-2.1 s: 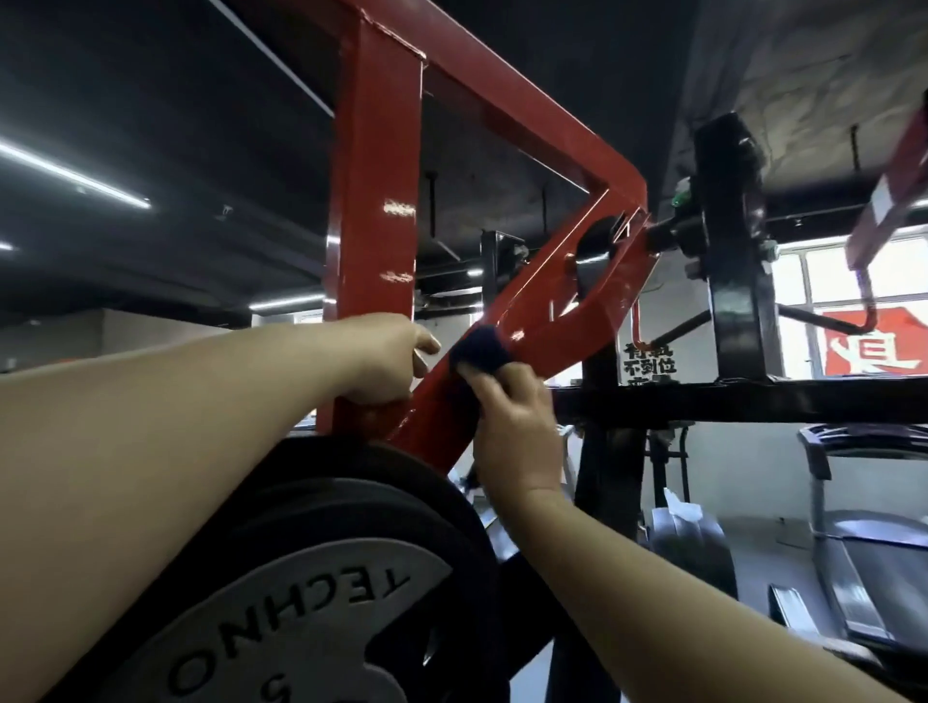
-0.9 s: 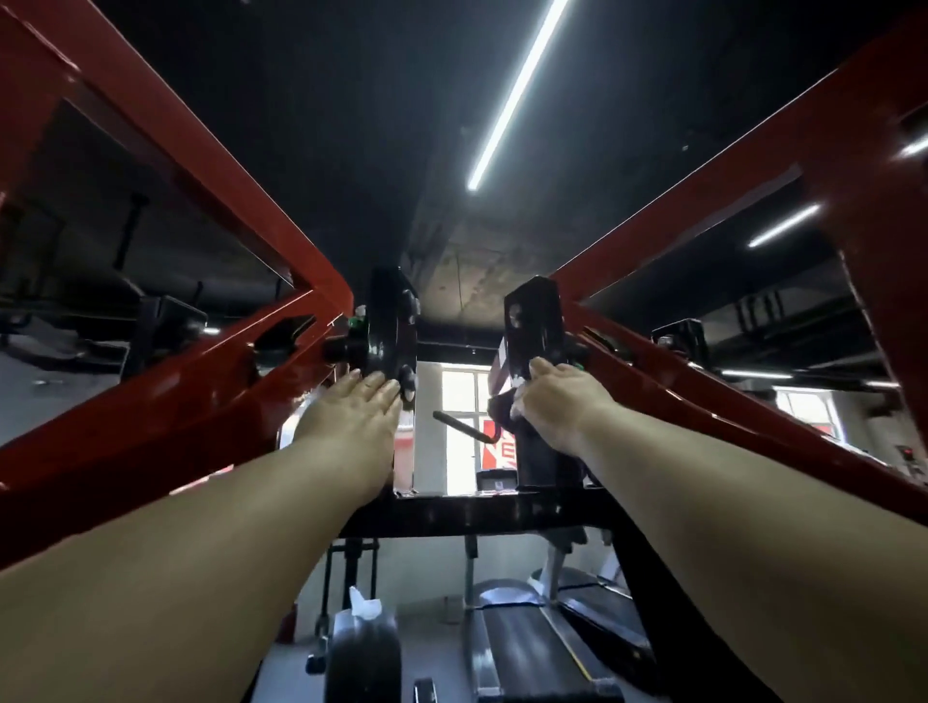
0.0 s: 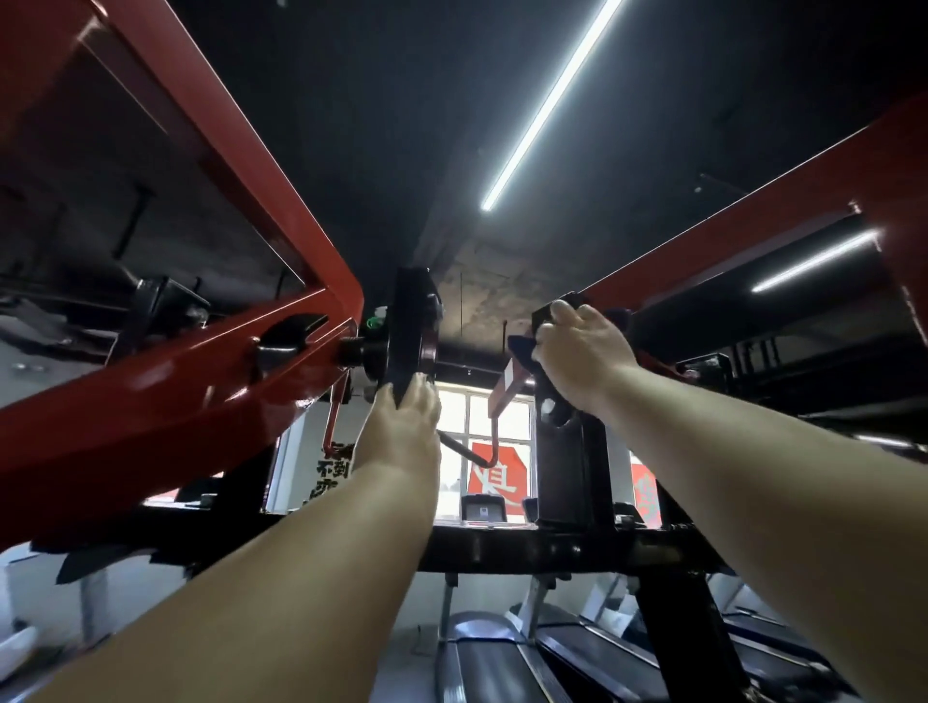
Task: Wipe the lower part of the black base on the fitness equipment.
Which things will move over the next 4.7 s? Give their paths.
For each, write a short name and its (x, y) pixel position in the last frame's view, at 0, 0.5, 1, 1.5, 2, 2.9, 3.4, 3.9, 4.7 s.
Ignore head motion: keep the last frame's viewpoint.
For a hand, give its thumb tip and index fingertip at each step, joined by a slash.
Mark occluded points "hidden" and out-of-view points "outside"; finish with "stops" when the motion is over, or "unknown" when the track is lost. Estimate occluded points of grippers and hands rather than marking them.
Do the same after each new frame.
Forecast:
dark blue cleaning cloth: (525, 351) (523, 297) (538, 312) (537, 507) (555, 480) (461, 512) (441, 498) (224, 538) (213, 542)
left hand: (418, 457)/(436, 399) (414, 469)/(428, 405) (406, 469)/(437, 406) (392, 471)/(432, 425) (386, 481)/(445, 445) (389, 544)/(435, 441) (214, 520)/(287, 458) (116, 584)/(187, 495) (18, 588)/(131, 462)
right hand: (552, 363)/(540, 359) (556, 310)/(541, 292) (570, 342)/(546, 316) (582, 514)/(541, 493) (596, 514)/(578, 455) (481, 507)/(466, 498) (450, 564)/(435, 519) (239, 580)/(209, 537) (256, 588)/(244, 569)

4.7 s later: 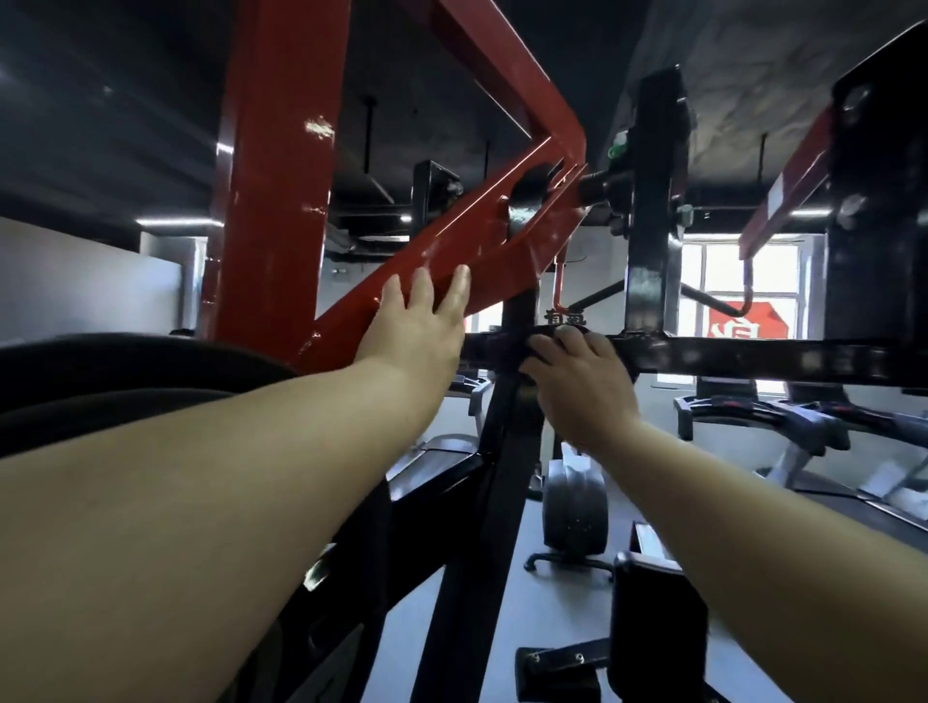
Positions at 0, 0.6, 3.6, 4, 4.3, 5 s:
dark blue cleaning cloth: (510, 349) (823, 345) outside outside outside outside
left hand: (429, 356)/(462, 286) (709, 361)/(766, 311) (778, 361)/(741, 306) (910, 494)/outside outside outside
right hand: (545, 380)/(533, 370) (839, 402)/(822, 353) outside outside outside outside

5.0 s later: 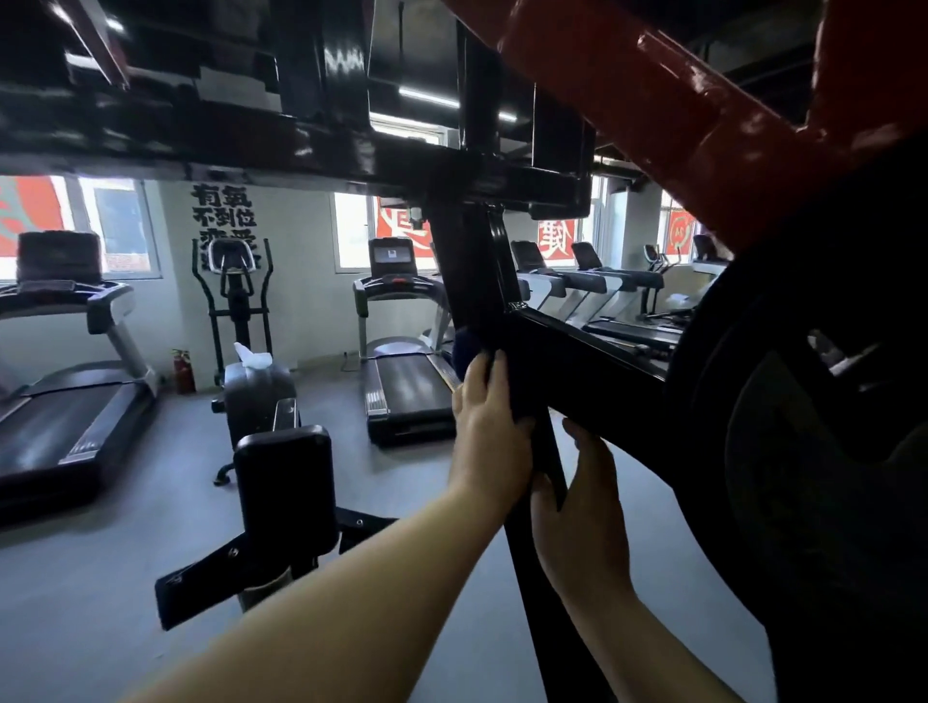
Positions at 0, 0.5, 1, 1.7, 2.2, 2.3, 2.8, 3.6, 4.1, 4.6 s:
dark blue cleaning cloth: (468, 352) (477, 342) (526, 418) (581, 493) (557, 585) (550, 575) (586, 671) outside (590, 694) outside
left hand: (519, 411)/(494, 346) (500, 406)/(497, 339) (529, 487)/(544, 445) (579, 539)/(583, 516) (541, 660)/(561, 613) (528, 674)/(542, 624) (538, 701)/(545, 636) (546, 702)/(527, 636) outside/(537, 640) outside
right hand: (541, 469)/(550, 417) (537, 519)/(542, 433) (586, 530)/(576, 481) (598, 536)/(590, 494) (568, 598)/(589, 555) (561, 577)/(583, 529) (598, 701)/(612, 644) outside outside outside

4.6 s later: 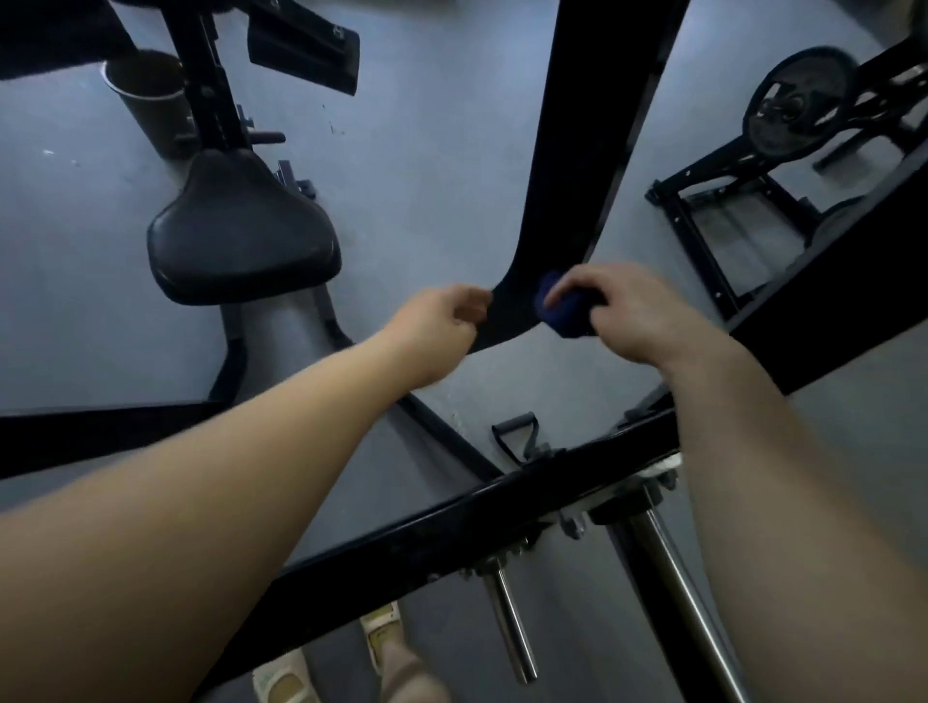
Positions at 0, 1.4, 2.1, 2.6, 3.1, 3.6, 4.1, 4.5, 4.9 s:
dark blue cleaning cloth: (566, 304) (613, 420) (588, 427) (635, 402) (579, 429) (482, 463) (399, 498) (278, 563) (183, 601)
left hand: (464, 323)/(491, 294) (464, 483)/(459, 482) (460, 491)/(461, 477) (455, 492)/(457, 478) (466, 494)/(450, 491) (424, 550)/(419, 502) (127, 692)/(134, 608) outside/(28, 638) outside
right hand: (600, 312)/(544, 305) (654, 411)/(605, 418) (640, 416)/(588, 428) (660, 389)/(634, 401) (603, 420)/(566, 432) (533, 438)/(479, 450) (429, 494)/(384, 496) (309, 554)/(268, 582) (219, 591)/(175, 631)

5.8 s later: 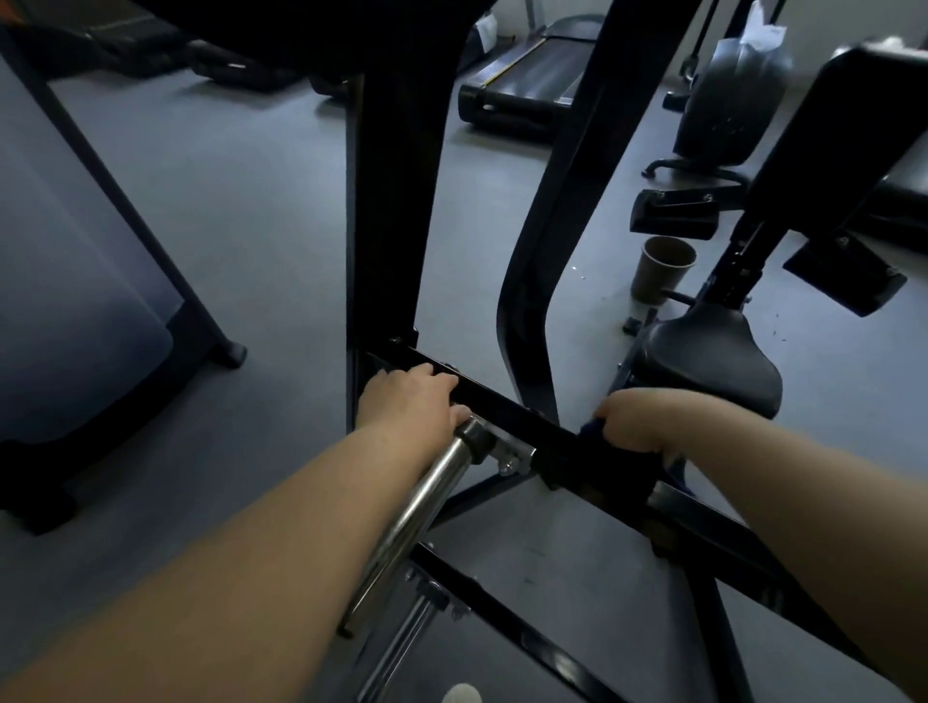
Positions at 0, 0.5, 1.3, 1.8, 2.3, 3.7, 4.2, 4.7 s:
dark blue cleaning cloth: (597, 439) (497, 384) (461, 383) (595, 491) (620, 502) outside outside outside
left hand: (469, 397)/(454, 370) (469, 403)/(425, 362) (466, 401)/(427, 377) (505, 474)/(522, 406) (548, 504)/(562, 426) (881, 696)/outside (814, 689)/(907, 616) outside
right hand: (606, 421)/(597, 420) (499, 384)/(502, 384) (512, 373)/(474, 386) (655, 552)/(617, 531) (649, 545)/(630, 533) outside outside outside

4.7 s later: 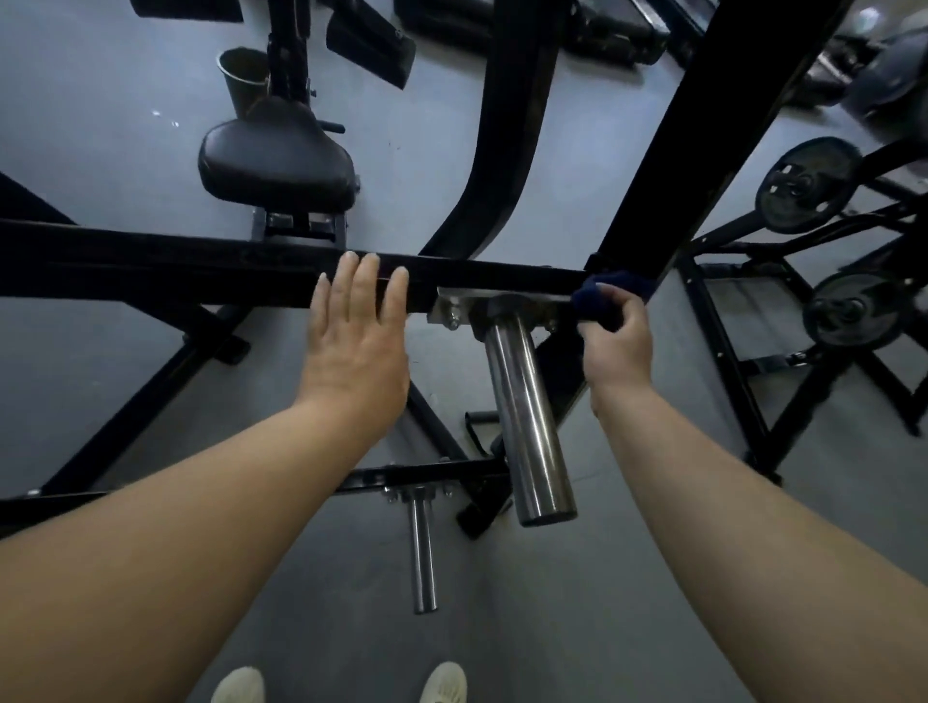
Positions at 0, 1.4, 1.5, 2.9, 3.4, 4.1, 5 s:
dark blue cleaning cloth: (605, 297) (528, 375) (541, 360) (488, 438) (447, 470) (350, 491) (253, 500)
left hand: (395, 345)/(392, 253) (588, 329)/(581, 319) (593, 334)/(578, 316) (570, 356)/(561, 322) (522, 411)/(537, 384) (334, 480)/(337, 469) (173, 499)/(164, 476)
right hand: (581, 317)/(588, 289) (555, 396)/(550, 384) (566, 377)/(557, 360) (500, 462)/(499, 458) (459, 482)/(446, 463) (363, 501)/(342, 489) (259, 516)/(238, 481)

